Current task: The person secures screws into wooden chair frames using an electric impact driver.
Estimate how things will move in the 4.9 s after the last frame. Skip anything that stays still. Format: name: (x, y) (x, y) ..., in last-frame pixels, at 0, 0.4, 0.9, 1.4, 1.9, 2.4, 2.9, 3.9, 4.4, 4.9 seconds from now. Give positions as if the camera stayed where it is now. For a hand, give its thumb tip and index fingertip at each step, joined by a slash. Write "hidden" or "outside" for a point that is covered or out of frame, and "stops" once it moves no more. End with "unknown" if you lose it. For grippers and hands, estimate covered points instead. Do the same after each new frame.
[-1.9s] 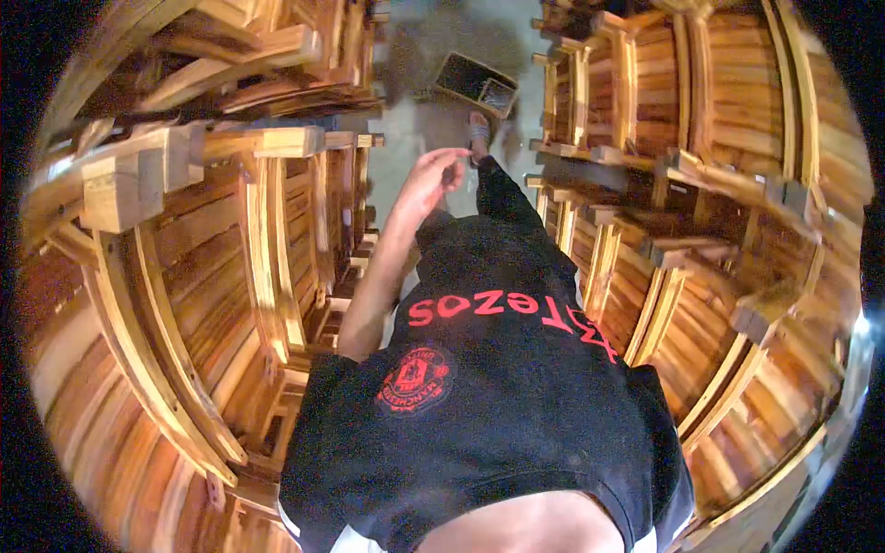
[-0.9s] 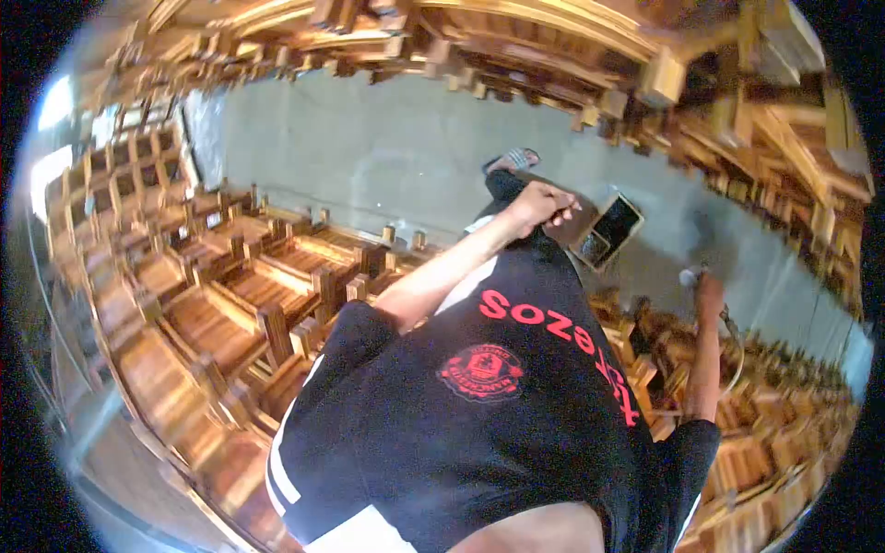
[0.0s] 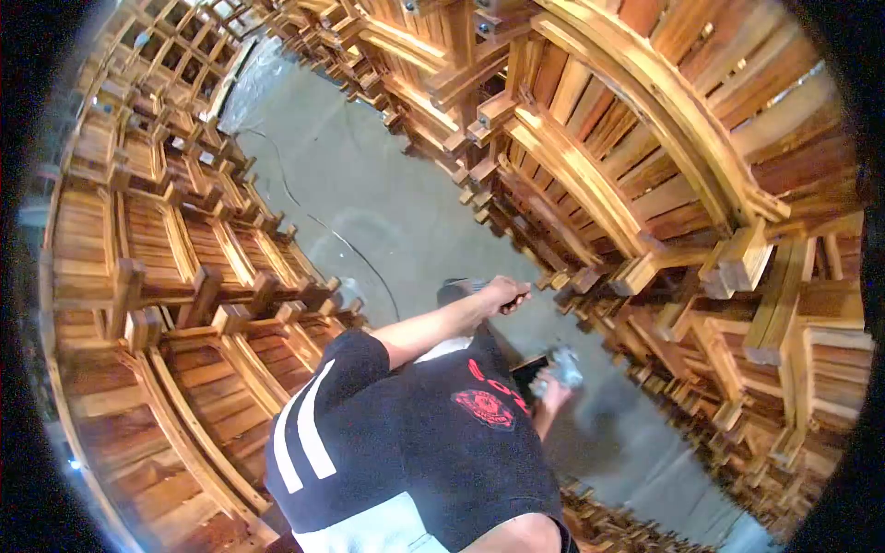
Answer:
worn gray impact driver: (566, 368) (625, 434) outside (647, 476) (638, 468) (651, 464) (639, 457) (668, 455) (769, 456) (811, 442)
black foot cap with screw: hidden hidden hidden hidden (712, 410) hidden hidden (765, 370) hidden hidden
handful of black foot caps with screws: hidden hidden hidden (686, 389) (693, 404) (685, 384) (675, 360) (739, 363) hidden hidden
left hand: (530, 284)/(527, 298) (514, 259)/(516, 272) (590, 297)/(588, 313) (725, 377)/(709, 393) (731, 400)/(711, 414) (710, 382)/(706, 397) (707, 355)/(698, 373) (778, 358)/(763, 376) unknown
right hand: (550, 372)/(563, 364) (749, 448)/(763, 454) (719, 507)/(740, 518) (621, 460)/(641, 455) (614, 458)/(635, 455) (626, 445)/(644, 441) (611, 443)/(631, 436) (638, 439)/(668, 437) (749, 439)/(781, 436) (787, 416)/(816, 412)

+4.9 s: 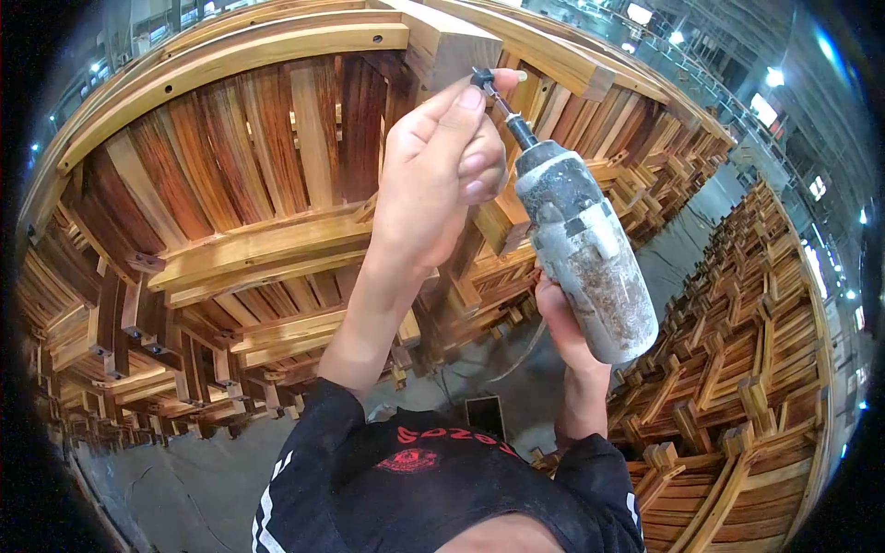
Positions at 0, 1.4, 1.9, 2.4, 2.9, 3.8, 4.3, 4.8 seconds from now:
worn gray impact driver: (586, 252) (642, 269) (646, 253) (646, 248) (645, 234) (649, 229) (627, 301) (559, 355)
black foot cap with screw: (483, 79) (491, 76) (479, 68) stops
black foot cap with screw: hidden hidden hidden hidden hidden hidden (449, 351) (521, 241)
left hand: (477, 92)/(519, 86) (417, 86)/(398, 71) (415, 88)/(396, 69) (412, 97)/(398, 75) (457, 352)/(472, 354) (455, 366)/(458, 376) (467, 325)/(471, 343) (522, 216)/(529, 240)
right hand: (541, 286)/(556, 246) (576, 333)/(610, 264) (578, 321)/(606, 252) (583, 328)/(602, 243) (579, 312)/(604, 236) (588, 309)/(617, 227) (572, 349)/(607, 292) (523, 381)/(537, 354)

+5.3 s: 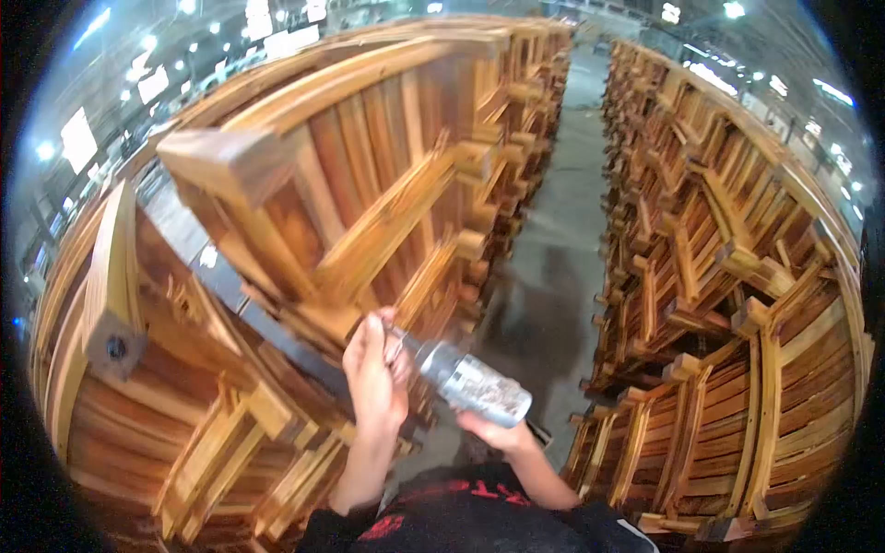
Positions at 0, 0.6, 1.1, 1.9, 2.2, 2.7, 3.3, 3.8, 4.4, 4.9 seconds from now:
worn gray impact driver: (474, 384) (497, 367) (507, 376) (490, 398) (492, 387) (460, 305) (472, 287) (456, 300) (465, 238) (475, 225)
black foot cap with screw: (395, 384) (430, 413) (399, 364) (383, 325) (392, 322) (315, 194) (328, 188) (331, 186) (298, 151) (294, 155)
handful of black foot caps with screws: hidden (421, 419) (395, 376) (374, 360) hidden hidden hidden hidden hidden hidden
left hand: (369, 316)/(393, 315) (426, 392)/(439, 391) (386, 349)/(409, 345) (374, 315)/(400, 328) (375, 311)/(397, 324) (260, 222)/(311, 200) (280, 205)/(324, 191) (285, 200)/(332, 188) (265, 197)/(294, 162) (252, 258)/(238, 241)
right hand: (458, 421)/(457, 393) (477, 404)/(474, 380) (478, 413)/(479, 377) (471, 426)/(471, 413) (473, 418)/(470, 401) (440, 360)/(441, 310) (452, 337)/(455, 299) (447, 342)/(450, 294) (445, 304)/(447, 260) (470, 293)/(456, 253)

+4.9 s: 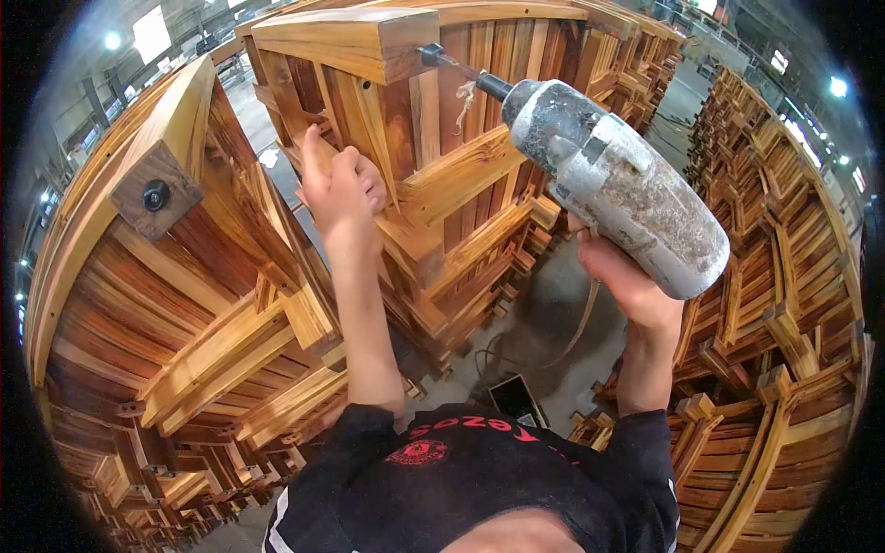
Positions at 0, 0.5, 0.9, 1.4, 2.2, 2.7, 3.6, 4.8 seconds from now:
worn gray impact driver: (619, 187) (631, 167) (634, 155) (629, 151) (629, 161) (546, 344) (509, 444) (489, 442)
handful of black foot caps with screws: hidden hidden hidden hidden hidden (432, 386) (416, 408) (395, 436)
left hand: (351, 147)/(335, 127) (360, 162)/(343, 132) (360, 164)/(335, 136) (360, 164)/(335, 135) (353, 183)/(339, 149) (438, 375)/(457, 361) (418, 380)/(431, 386) (395, 418)/(409, 403)
right hand: (592, 252)/(592, 207) (594, 245)/(593, 187) (597, 247)/(593, 174) (593, 249)/(585, 177) (588, 267)/(584, 185) (505, 390)/(513, 350) (490, 472)/(489, 458) (470, 472)/(467, 451)

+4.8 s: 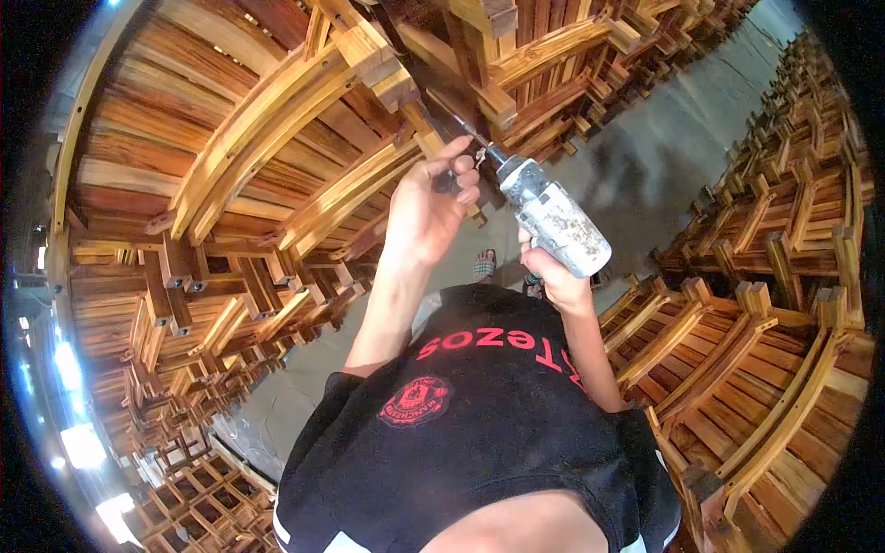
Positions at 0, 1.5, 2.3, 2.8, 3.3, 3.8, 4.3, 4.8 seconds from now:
worn gray impact driver: (555, 217) (555, 220) (555, 217) (546, 212) (510, 190) (470, 162) (464, 169) (465, 171)
black foot cap with screw: hidden (447, 140) (439, 124) (444, 125) (411, 103) (393, 76) stops
handful of black foot caps with screws: (445, 181) (437, 161) (433, 146) (438, 153) (405, 135) (379, 111) hidden hidden
left hand: (447, 153)/(467, 143) (435, 136)/(450, 131) (428, 110)/(456, 120) (434, 107)/(459, 125) (395, 88)/(430, 101) (379, 78)/(412, 72) (326, 64)/(313, 37) (329, 41)/(312, 28)
right hand: (527, 256)/(528, 223) (531, 257)/(528, 231) (533, 251)/(531, 232) (529, 249)/(528, 224) (499, 225)/(509, 184) (463, 180)/(469, 158) (453, 197)/(462, 153) (453, 200)/(461, 157)

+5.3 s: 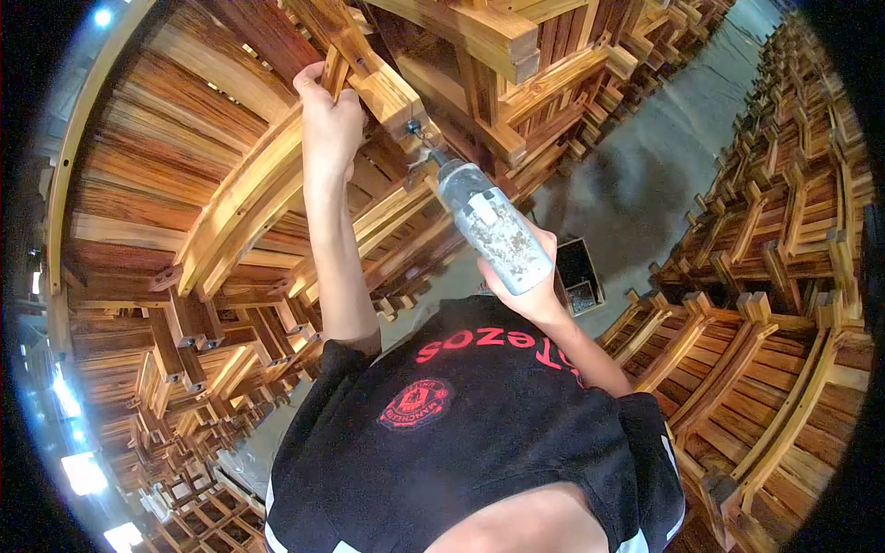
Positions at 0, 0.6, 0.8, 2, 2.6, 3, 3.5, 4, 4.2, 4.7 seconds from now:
worn gray impact driver: (495, 228) (496, 222) (495, 222) (540, 254) (564, 269) (562, 265) (560, 257) (593, 224) (602, 229) (597, 237)
handful of black foot caps with screws: hidden hidden hidden (429, 214) (479, 200) (494, 177) (501, 170) (521, 164) (519, 162) (521, 150)
left hand: (347, 91)/(328, 72) (351, 95)/(330, 71) (351, 96)/(329, 72) (424, 187)/(443, 177) (479, 163)/(496, 168) (503, 136)/(515, 157) (515, 126)/(529, 146) (529, 148)/(540, 141) (526, 140)/(536, 145) (531, 128)/(540, 127)
right hand: (484, 255)/(487, 219) (480, 252)/(483, 210) (478, 253)/(482, 210) (517, 285)/(526, 251) (539, 303)/(557, 264) (538, 296)/(557, 257) (532, 284)/(554, 248) (567, 248)/(571, 232) (574, 252)/(578, 235) (573, 266)/(582, 241)

